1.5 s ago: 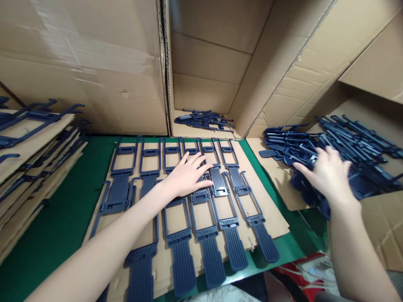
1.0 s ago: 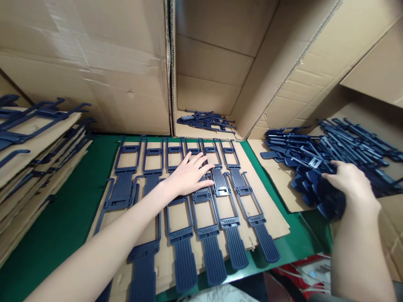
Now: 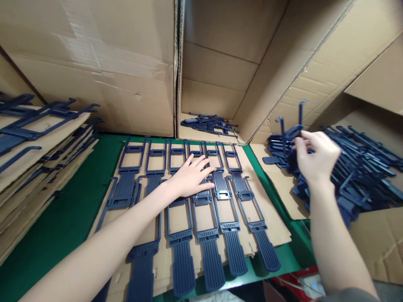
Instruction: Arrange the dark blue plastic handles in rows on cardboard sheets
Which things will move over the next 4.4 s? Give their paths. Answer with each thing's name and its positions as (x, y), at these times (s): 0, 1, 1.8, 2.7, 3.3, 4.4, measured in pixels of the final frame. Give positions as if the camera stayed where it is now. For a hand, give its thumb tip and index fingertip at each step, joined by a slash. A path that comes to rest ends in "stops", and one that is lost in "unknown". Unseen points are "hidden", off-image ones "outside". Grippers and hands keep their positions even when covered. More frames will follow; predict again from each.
short dark blue plastic handle: (295, 138) (246, 166) (255, 169) (250, 166) stops
right hand: (298, 140)/(294, 135) (245, 157)/(244, 155) (256, 161)/(256, 162) (252, 162)/(251, 159) (269, 160)/(265, 156) (280, 149)/(277, 143)

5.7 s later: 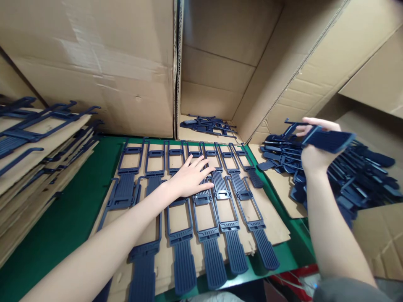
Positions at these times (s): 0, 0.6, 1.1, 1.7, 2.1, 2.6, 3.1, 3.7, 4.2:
long dark blue plastic handle: hidden (328, 179) (327, 182) (336, 200) (326, 201) (290, 197) (279, 208) (274, 213) (273, 213)

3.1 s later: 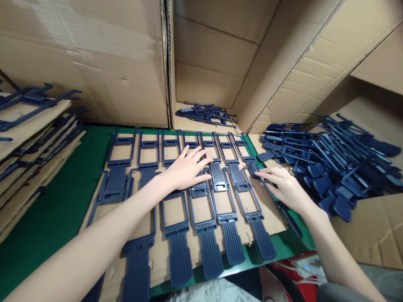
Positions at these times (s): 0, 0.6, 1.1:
long dark blue plastic handle: (277, 200) (272, 205) (270, 205)

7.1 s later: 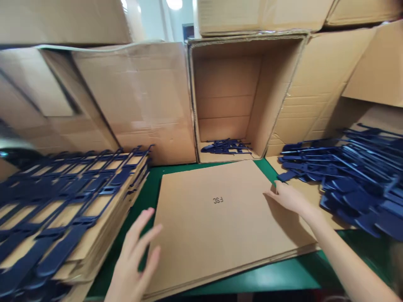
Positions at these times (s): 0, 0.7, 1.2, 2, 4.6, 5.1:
short dark blue plastic handle: (296, 173) (296, 173) (293, 169) (194, 191) hidden (184, 183)
pile of dark blue plastic handles: (353, 174) (353, 174) (353, 174) (353, 174) (353, 174) (344, 170)
left hand: (154, 249)/(155, 228) (165, 181)/(164, 177) (173, 170)/(176, 169) (174, 176)/(179, 175) unknown
right hand: (265, 191)/(271, 191) (292, 194)/(288, 186) (284, 170)/(279, 171) (193, 197)/(184, 200) (348, 154)/(365, 143) (349, 145)/(359, 140)

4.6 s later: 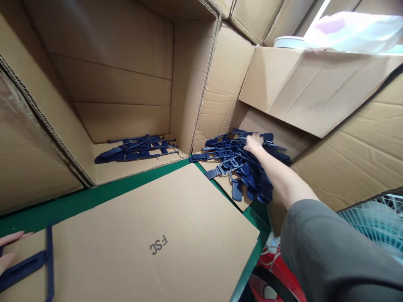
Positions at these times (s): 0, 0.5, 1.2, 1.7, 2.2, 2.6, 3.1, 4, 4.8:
long dark blue plastic handle: hidden hidden hidden hidden hidden hidden (245, 185) (238, 186) (284, 163)
right hand: (244, 148)/(250, 140) (245, 143)/(248, 139) (233, 140)/(229, 136) (257, 137)/(260, 129) (255, 182)/(270, 174) (246, 195)/(250, 185) (245, 191)/(247, 179) (239, 177)/(235, 174) (292, 162)/(288, 152)

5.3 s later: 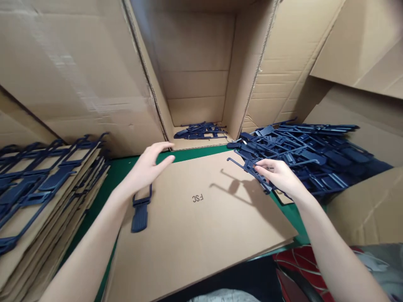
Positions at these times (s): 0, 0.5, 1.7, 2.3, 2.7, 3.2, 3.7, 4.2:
short dark blue plastic handle: (142, 201) (142, 201) (146, 196) (145, 196) (146, 195) (147, 195) (149, 192) (147, 191)
long dark blue plastic handle: (255, 171) (190, 182) (176, 187) (171, 181) (174, 185) (184, 197) (169, 225) (164, 239)
left hand: (173, 157)/(175, 147) (134, 179)/(135, 171) (147, 182)/(144, 167) (146, 181)/(144, 168) (146, 182)/(144, 168) (147, 182)/(145, 168) (148, 180)/(146, 168) (148, 179)/(149, 169)
right hand: (255, 166)/(254, 166) (193, 176)/(186, 183) (178, 177)/(170, 178) (185, 167)/(176, 169) (188, 182)/(181, 182) (182, 189)/(182, 192) (172, 209)/(171, 205) (157, 214)/(157, 216)

